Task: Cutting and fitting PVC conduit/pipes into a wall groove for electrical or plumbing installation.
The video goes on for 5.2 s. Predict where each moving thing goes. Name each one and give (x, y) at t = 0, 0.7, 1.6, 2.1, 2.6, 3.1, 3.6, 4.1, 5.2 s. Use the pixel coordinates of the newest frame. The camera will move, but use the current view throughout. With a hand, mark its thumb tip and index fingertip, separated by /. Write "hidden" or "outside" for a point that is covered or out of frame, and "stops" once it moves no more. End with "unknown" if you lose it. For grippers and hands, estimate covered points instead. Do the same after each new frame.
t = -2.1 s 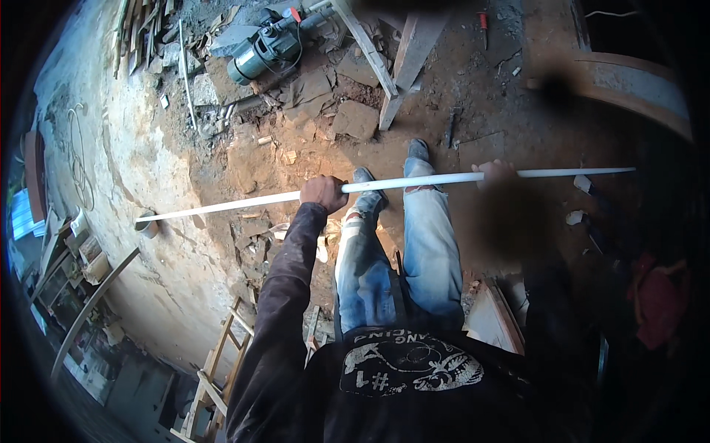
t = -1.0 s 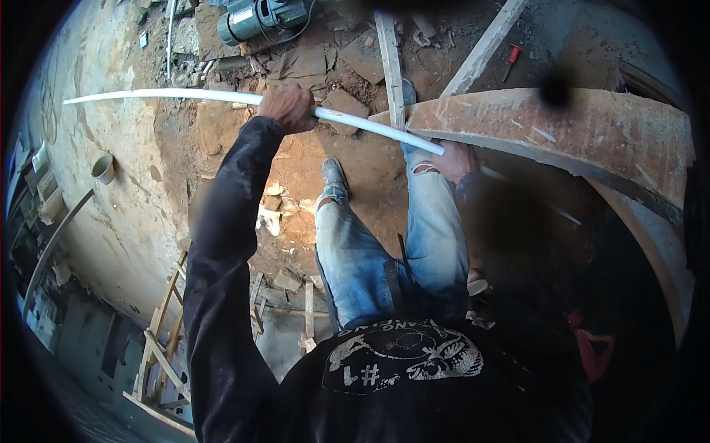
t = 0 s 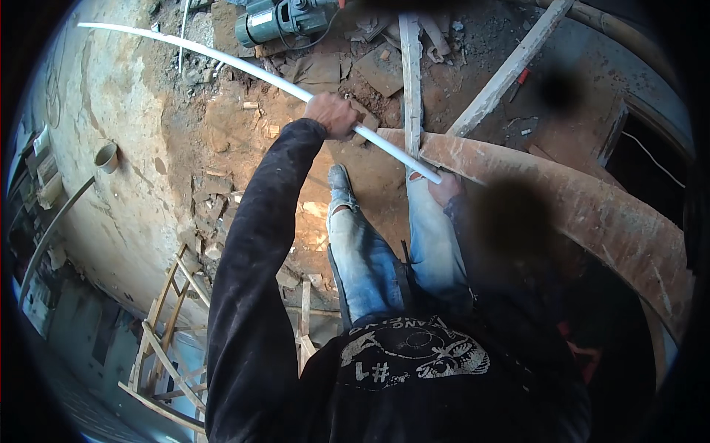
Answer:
long white PVC pipe: (305, 96) (306, 98) (312, 99) (311, 140) (490, 312) (493, 313) (500, 319) (504, 316) (401, 220)
hand saw with wooden handle: hidden hidden hidden hidden hidden outside outside outside (260, 433)
left hand: (352, 131)/(343, 123) (357, 131)/(352, 122) (356, 128)/(355, 121) (384, 190)/(378, 164) (361, 199)/(354, 192) (426, 286)/(422, 268) (419, 304)/(421, 291) (411, 291)/(413, 279) (363, 215)/(340, 201)
right hand: (429, 173)/(432, 173) (433, 173)/(434, 164) (437, 167)/(441, 156) (432, 206)/(440, 202) (407, 247)/(418, 244) (413, 237)/(437, 226) (427, 381)/(427, 374) outside (268, 421)/(272, 424)

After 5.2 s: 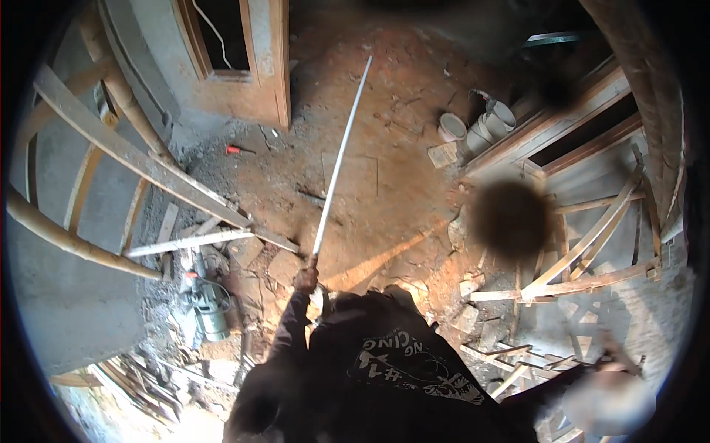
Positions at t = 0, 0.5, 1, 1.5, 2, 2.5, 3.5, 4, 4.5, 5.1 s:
long white PVC pipe: (322, 227) (316, 253) (322, 302) (310, 298) (317, 294) (316, 298) (310, 298) (314, 295) (318, 272) (301, 326)
hand saw with wooden handle: (621, 357) (434, 283) (466, 220) (334, 244) (339, 254) (330, 254) (342, 260) (330, 250) (313, 266) (300, 250)
left hand: (315, 257)/(313, 275) (309, 260)/(312, 270) (334, 255)/(329, 258) (316, 264)/(312, 262) (323, 251)/(322, 258) (321, 250)/(321, 268) (307, 258)/(314, 268) (317, 251)/(321, 259) (314, 292)/(316, 295) (312, 261)/(306, 264)
right hand: (607, 346)/(614, 339) (383, 301)/(383, 303) (469, 213)/(465, 203) (358, 256)/(349, 241) (359, 268)/(350, 254) (345, 265)/(337, 251) (364, 269)/(351, 257) (343, 258)/(334, 247) (331, 274)/(320, 263) (317, 255)/(314, 244)

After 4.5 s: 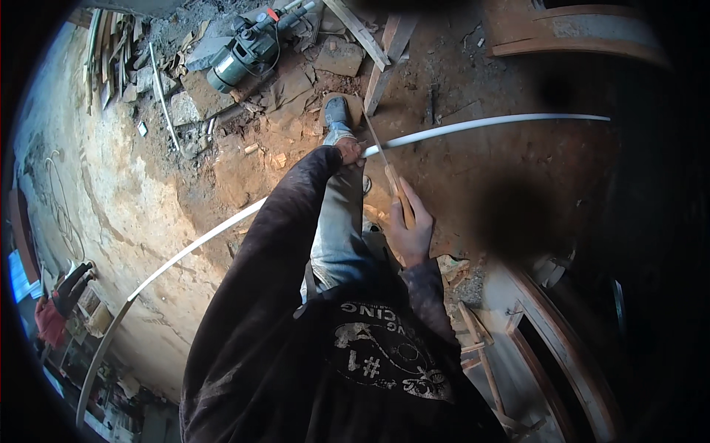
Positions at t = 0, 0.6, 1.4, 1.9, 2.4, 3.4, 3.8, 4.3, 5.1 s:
long white PVC pipe: (364, 153) (301, 179) (317, 173) (324, 169) (329, 170) (308, 183) (309, 180) (304, 178) (324, 168)
hand saw with wooden handle: (388, 166) (401, 140) (384, 161) (392, 165) (403, 163) (408, 157) (401, 153) (398, 147) (401, 166)
left hand: (339, 159)/(337, 162) (388, 156)/(379, 148) (377, 144)/(370, 148) (383, 150)/(371, 153) (384, 157)/(375, 155) (376, 158)/(370, 152) (380, 166)/(378, 160) (377, 158)/(379, 157) (386, 150)/(376, 157)
right hand: (395, 202)/(402, 182) (411, 173)/(422, 162) (395, 194)/(402, 175) (401, 196)/(406, 178) (408, 203)/(415, 185) (412, 209)/(417, 194) (405, 191)/(412, 175) (403, 173)/(409, 160) (406, 205)/(414, 192)

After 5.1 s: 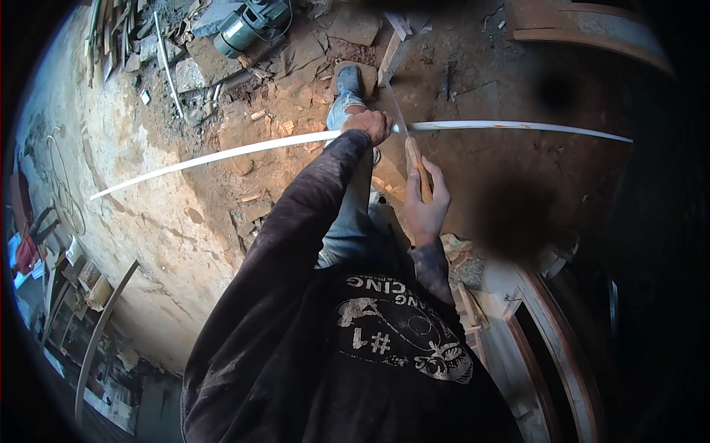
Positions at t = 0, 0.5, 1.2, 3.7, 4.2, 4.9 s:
long white PVC pipe: (322, 136) (321, 139) (307, 142) hidden (141, 428) (138, 262)
left hand: (390, 117)/(378, 124) (392, 123)/(382, 124) (381, 137)/(382, 136) unknown

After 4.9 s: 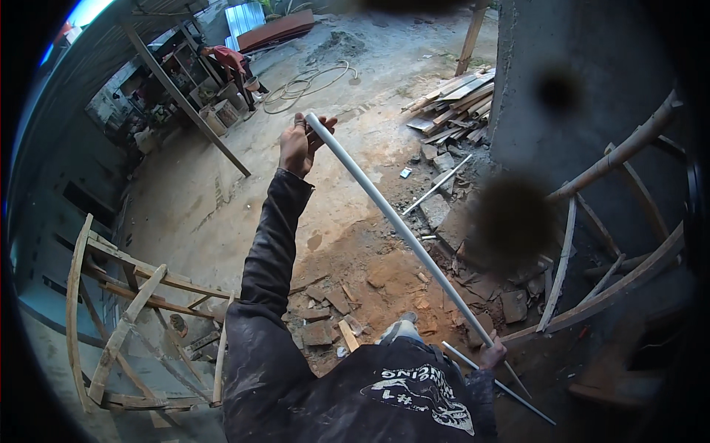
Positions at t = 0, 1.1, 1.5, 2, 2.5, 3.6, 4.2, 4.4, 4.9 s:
long white PVC pipe: (405, 233) (445, 288) (452, 305) (467, 330) (435, 323) (384, 228) (354, 181) (355, 168) (363, 169)
left hand: (299, 109)/(319, 116) (368, 187)/(370, 185) (427, 276)/(441, 241) (373, 275)/(363, 275) (377, 301)/(372, 296) (382, 224)/(378, 238) (352, 180)/(348, 196) (353, 170)/(348, 185) (358, 169)/(355, 185)
right hand: (493, 329)/(490, 340) (515, 371)/(513, 382) (457, 314)/(465, 312) (554, 354)/(556, 362) (536, 347)/(539, 354) (459, 290)/(461, 295) (419, 240)/(426, 251) (408, 233)/(411, 240) (412, 217)/(419, 226)

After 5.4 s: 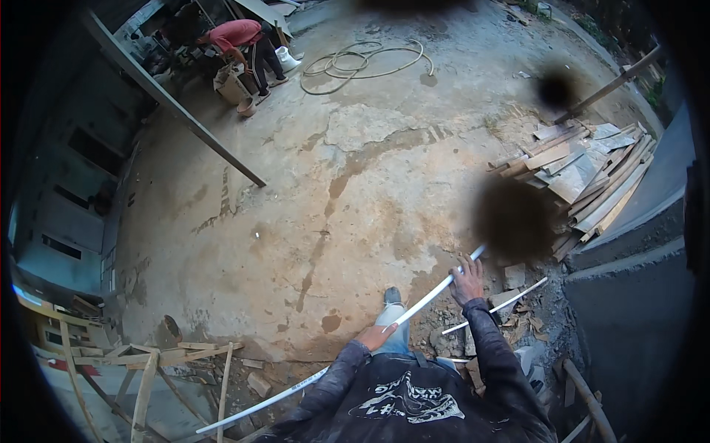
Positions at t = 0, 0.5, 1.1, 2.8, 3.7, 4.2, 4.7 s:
long white PVC pipe: (383, 330) (355, 236) (318, 83) (353, 16) outside outside outside
left hand: (395, 323)/(389, 330) (360, 229)/(351, 230) (368, 57)/(365, 55) (314, 18)/(319, 18) outside outside outside
right hand: (455, 277)/(456, 267) (492, 155)/(496, 154) (398, 101)/(400, 102) (404, 12)/(408, 10) unknown

